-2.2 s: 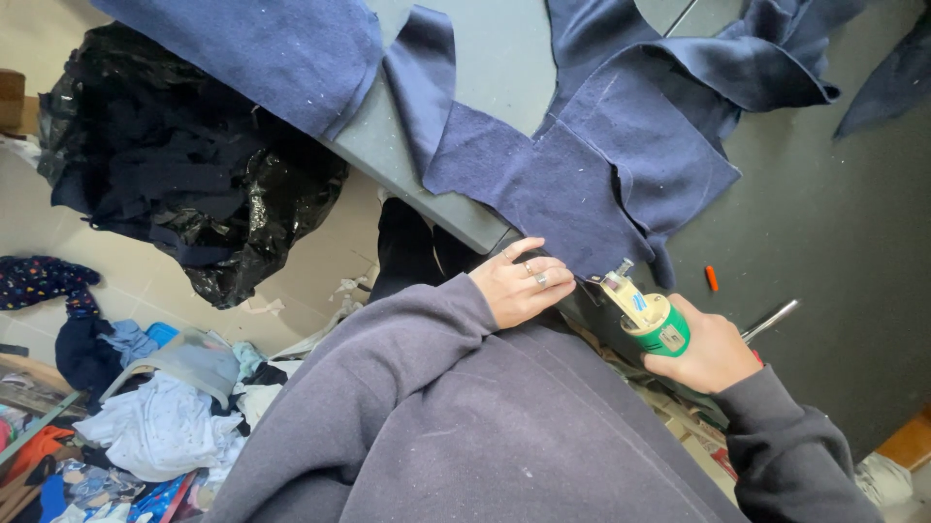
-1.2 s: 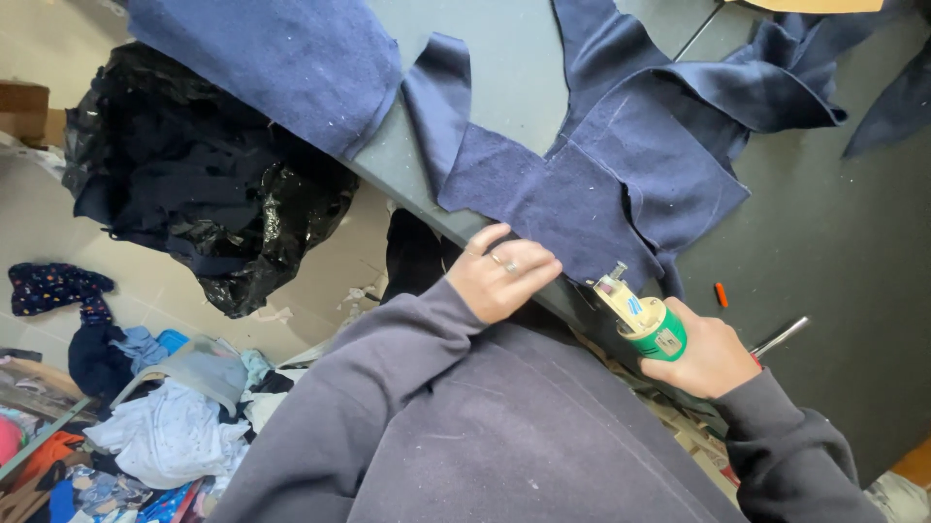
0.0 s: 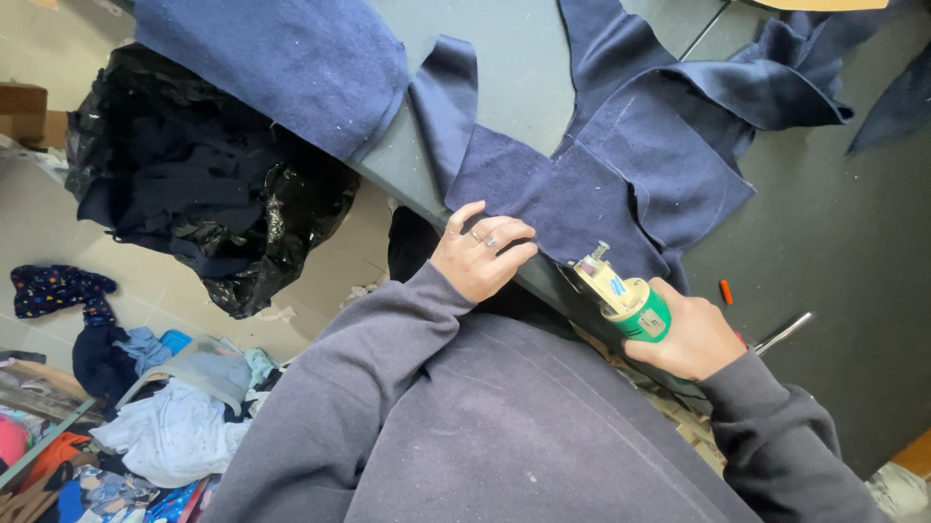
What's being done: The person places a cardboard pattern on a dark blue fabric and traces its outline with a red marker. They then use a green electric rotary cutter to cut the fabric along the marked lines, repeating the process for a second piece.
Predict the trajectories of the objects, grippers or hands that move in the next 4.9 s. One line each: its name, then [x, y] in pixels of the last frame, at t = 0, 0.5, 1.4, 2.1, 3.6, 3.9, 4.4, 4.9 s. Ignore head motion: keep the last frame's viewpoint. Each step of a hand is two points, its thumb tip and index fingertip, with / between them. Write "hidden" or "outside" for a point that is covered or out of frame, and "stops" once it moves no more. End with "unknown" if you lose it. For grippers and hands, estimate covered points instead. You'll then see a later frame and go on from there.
green electric rotary cutter: [633, 305] [620, 296] [602, 293] [552, 317] [561, 266] [643, 321] [721, 385] [693, 409]
large dark blue fabric remnant: [652, 145] [657, 145] [658, 143] [657, 132] [693, 151] stops
dark blue fabric offcut strip: [458, 145] [458, 145] [462, 143] [447, 125] [449, 149] [273, 221] hidden hidden
wide dark blue fabric piece: hidden hidden hidden [606, 247] [606, 247] [606, 247] [605, 255] [370, 105]
left hand: [515, 252]/[530, 249] [516, 243]/[528, 235] [518, 234]/[523, 232] [498, 231]/[505, 219] [447, 256]/[464, 241] [213, 215]/[208, 204] [552, 221]/[539, 174] [324, 103]/[310, 38]
right hand: [630, 346]/[642, 301] [612, 333]/[628, 292] [586, 326]/[606, 287] [516, 324]/[553, 296] [533, 271]/[558, 257] [594, 331]/[628, 301] [683, 377]/[703, 362] [657, 403]/[682, 389]

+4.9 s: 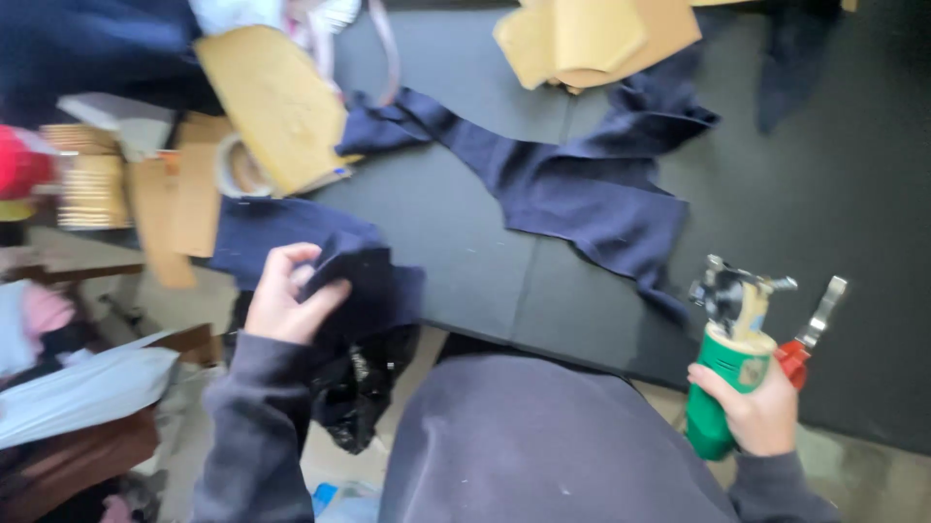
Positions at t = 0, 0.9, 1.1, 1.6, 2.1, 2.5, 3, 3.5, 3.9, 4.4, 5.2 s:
green electric rotary cutter: [732, 357] [782, 433] [798, 387] [764, 270] [736, 246] [715, 244] [686, 244] [706, 272] [730, 327] [722, 316] [725, 296]
wide dark blue fabric piece: [361, 279] [324, 274] stops
small dark blue fabric scrap: hidden [763, 239] [763, 239] [763, 239] [763, 239] [763, 239] [657, 256] [576, 300] hidden hidden hidden
left hand: [344, 282]/[322, 251] [663, 320]/[680, 298] [668, 324]/[687, 300] [660, 306]/[672, 285] [657, 305]/[667, 279] [654, 306]/[667, 280] [653, 304]/[664, 279] [558, 360]/[552, 350] [442, 341]/[443, 335] [656, 268]/[672, 246] [654, 262]/[669, 248]
right hand: [697, 368]/[716, 345] [748, 436]/[760, 418] [777, 397]/[793, 366] [780, 306]/[764, 264] [762, 278]/[734, 238] [740, 274]/[717, 235] [707, 272]/[691, 235] [724, 306]/[699, 266] [721, 361]/[722, 322] [699, 328]/[711, 315] [702, 298]/[711, 292]

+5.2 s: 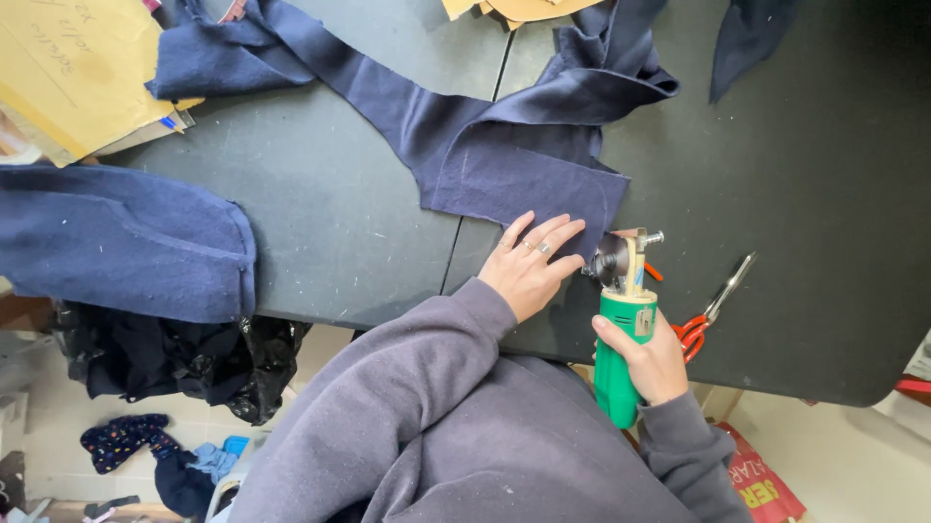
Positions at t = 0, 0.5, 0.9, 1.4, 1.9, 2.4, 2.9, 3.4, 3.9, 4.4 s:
green electric rotary cutter: [624, 320] [639, 295] [648, 269] [657, 232] [650, 193] [621, 164] [587, 145] [540, 130] [499, 131] [544, 162]
large dark blue fabric remnant: [516, 145] [516, 145] [516, 145] [516, 145] [516, 145] [516, 145] [516, 145] [516, 145] [516, 145] [436, 129]
left hand: [558, 273]/[576, 261] [562, 270]/[570, 263] [558, 269]/[564, 264] [555, 271]/[557, 267] [553, 264]/[555, 261] [550, 262]/[550, 259] [546, 258]/[547, 255] [552, 260]/[548, 238] [551, 233]/[551, 221] [537, 297]/[552, 285]
right hand: [600, 321]/[612, 309] [612, 301]/[625, 285] [622, 285]/[633, 252] [637, 264]/[645, 214] [633, 236]/[642, 183] [613, 215]/[619, 158] [586, 196]/[588, 140] [545, 184]/[544, 130] [504, 183]/[494, 122] [547, 216]/[537, 166]

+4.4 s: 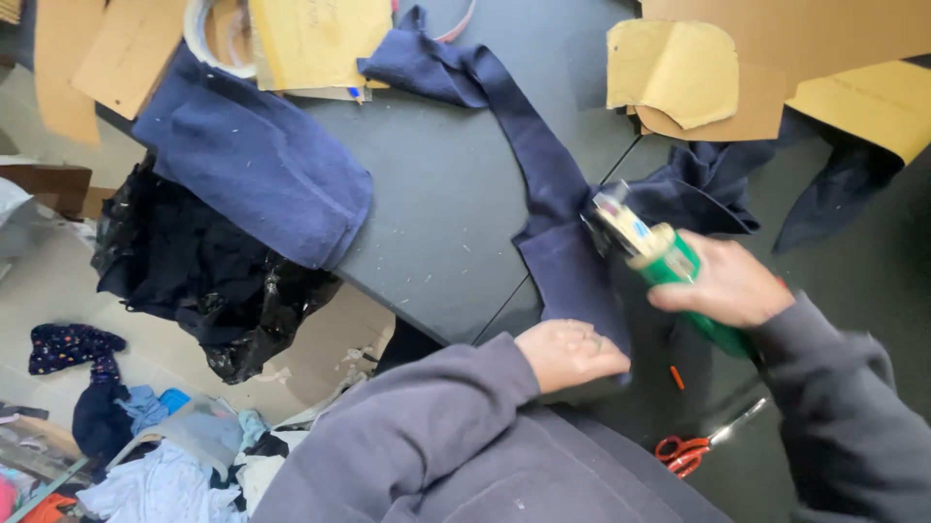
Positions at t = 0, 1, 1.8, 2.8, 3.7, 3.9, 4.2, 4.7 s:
green electric rotary cutter: [662, 259] [625, 288] [577, 298] [599, 314] [712, 496] [678, 486] [673, 452] [669, 434]
large dark blue fabric remnant: [564, 196] [585, 206] stops
curved dark blue fabric piece: [576, 291] [519, 383] [519, 383] [519, 383] [599, 421] [586, 401] [565, 384] [560, 378]
left hand: [601, 366]/[620, 361] [530, 427]/[545, 419] [530, 418]/[532, 395] [540, 415]/[556, 405] [557, 371]/[556, 367] [570, 417]/[584, 409] [581, 419]/[606, 406] [575, 413]/[605, 408]
right hand: [650, 301]/[650, 260] [650, 328]/[640, 279] [604, 333]/[584, 284] [608, 366]/[594, 307] [689, 509]/[711, 466] [667, 511]/[681, 464] [666, 485]/[672, 434] [660, 469]/[666, 419]

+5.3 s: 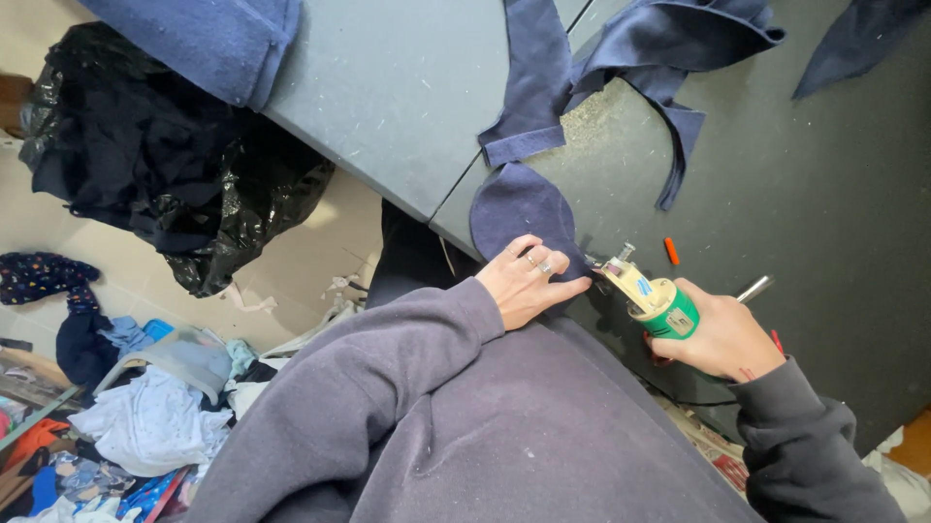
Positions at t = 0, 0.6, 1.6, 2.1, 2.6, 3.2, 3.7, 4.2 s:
green electric rotary cutter: [660, 305] [644, 293] [609, 274] [604, 259] [708, 246] [709, 280] [715, 292] [719, 301]
curved dark blue fabric piece: [524, 230] [523, 225] [513, 221] [512, 217] [517, 213] [545, 224] [530, 109] outside
left hand: [550, 286]/[587, 280] [547, 285]/[587, 281] [544, 286]/[579, 282] [546, 287]/[567, 283] [540, 273]/[569, 269] [525, 187]/[512, 159] [536, 141]/[559, 110] unknown
right hand: [650, 342]/[663, 302] [630, 325]/[642, 275] [581, 296]/[600, 256] [573, 279]/[600, 241] [653, 274]/[682, 234] [664, 291]/[706, 270] unknown

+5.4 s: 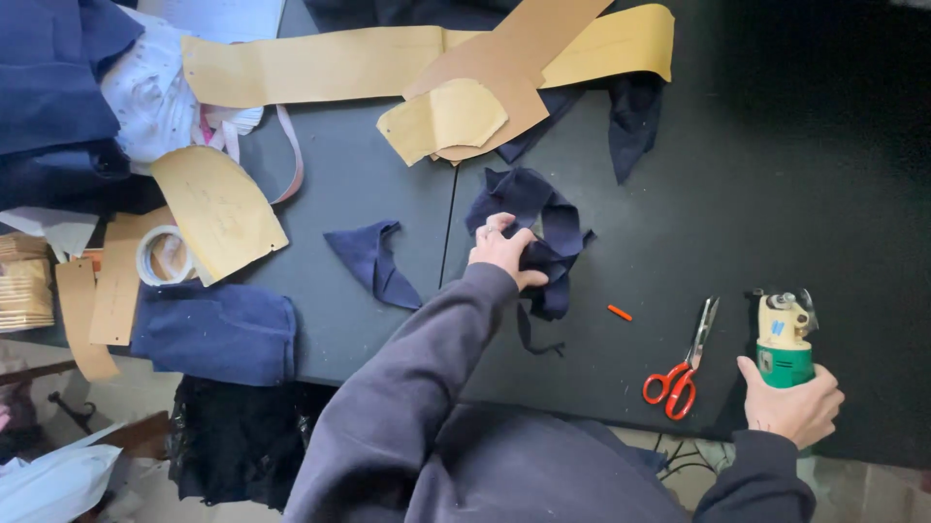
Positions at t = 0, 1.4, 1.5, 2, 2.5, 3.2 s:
red marker: [620, 312] [623, 269] [626, 285] [672, 334] [610, 270] hidden
bunch of cardboard patterns: [468, 112] [468, 112] [468, 112] [489, 76] [496, 90] [654, 186]
left hand: [545, 278]/[537, 238] [254, 459]/[209, 455] [302, 445]/[293, 437] [458, 100]/[421, 91] [456, 128]/[429, 107] [597, 221]/[589, 209]
right hand: [745, 365]/[812, 377] [615, 278]/[623, 260] [614, 297]/[622, 270] [662, 336]/[660, 327] [605, 273]/[590, 261] [683, 207]/[675, 185]

